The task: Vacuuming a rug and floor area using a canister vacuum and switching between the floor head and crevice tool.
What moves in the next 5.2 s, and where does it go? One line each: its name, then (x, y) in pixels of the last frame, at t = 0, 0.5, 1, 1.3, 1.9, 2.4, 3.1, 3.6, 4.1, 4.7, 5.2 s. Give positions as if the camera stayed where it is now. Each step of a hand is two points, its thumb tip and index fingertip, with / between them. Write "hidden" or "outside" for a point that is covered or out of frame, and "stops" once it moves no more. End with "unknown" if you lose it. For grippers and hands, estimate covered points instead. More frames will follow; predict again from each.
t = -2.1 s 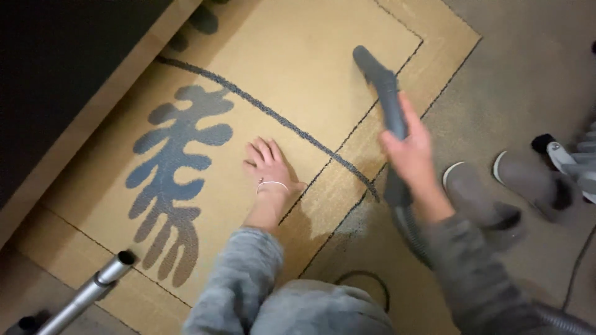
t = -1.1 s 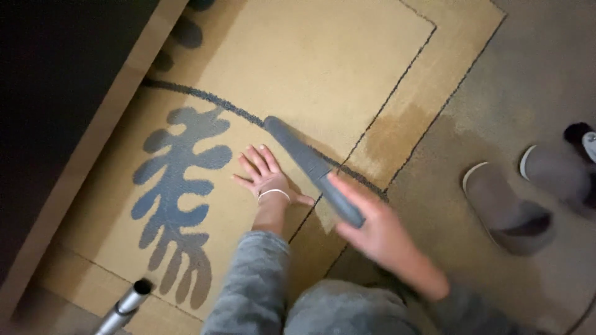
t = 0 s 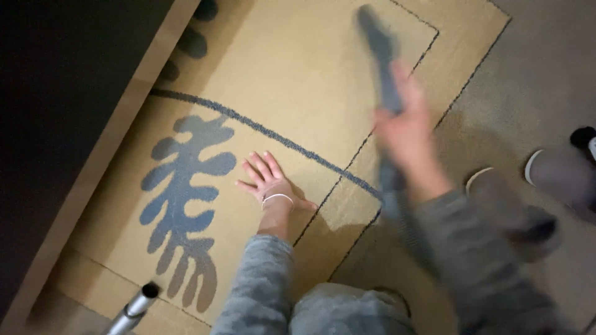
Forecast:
gray vacuum hose handle with nozzle: (387, 79) (334, 101) (340, 94) (331, 66) (349, 48) (405, 91) (381, 140) (378, 193) (268, 150) (346, 206) (402, 250)
left hand: (315, 212)/(265, 155) (309, 207)/(267, 155) (312, 208)/(263, 154) (310, 208)/(262, 153) (311, 213)/(262, 156) (313, 214)/(263, 156) (311, 211)/(261, 152) (314, 210)/(263, 152) (301, 199)/(264, 155) (313, 211)/(261, 152) (314, 209)/(263, 150)
right hand: (374, 118)/(387, 69) (337, 146)/(342, 95) (334, 125)/(354, 84) (332, 121)/(340, 71) (340, 91)/(360, 51) (419, 128)/(418, 85) (384, 195)/(397, 143) (399, 254)/(393, 195) (278, 177)/(267, 135) (369, 254)/(355, 208) (429, 301)/(418, 252)

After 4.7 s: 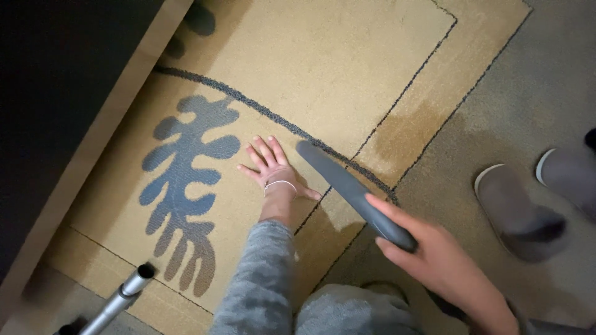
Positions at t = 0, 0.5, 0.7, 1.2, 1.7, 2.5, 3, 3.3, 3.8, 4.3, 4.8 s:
gray vacuum hose handle with nozzle: (359, 195) (412, 244) (428, 241) (403, 94) (258, 235) (271, 187) (187, 252) (195, 311) (153, 277) (96, 316) outside
silver vacuum wand with floor head: (116, 302) (116, 302) (116, 302) (116, 302) outside outside stops
left hand: (320, 201)/(270, 138) (321, 199)/(272, 136) (321, 198)/(272, 135) (288, 181)/(254, 127) (170, 285)/(162, 281) (166, 331)/(157, 328) outside/(127, 334) outside/(137, 332) outside outside outside
right hand: (380, 245)/(368, 198) (437, 297)/(428, 247) (464, 304)/(453, 246) (399, 144)/(417, 109) (298, 285)/(284, 242) (310, 266)/(295, 214) (246, 295)/(213, 264) (248, 324)/(200, 300) (210, 310)/(161, 280) outside/(97, 321) outside

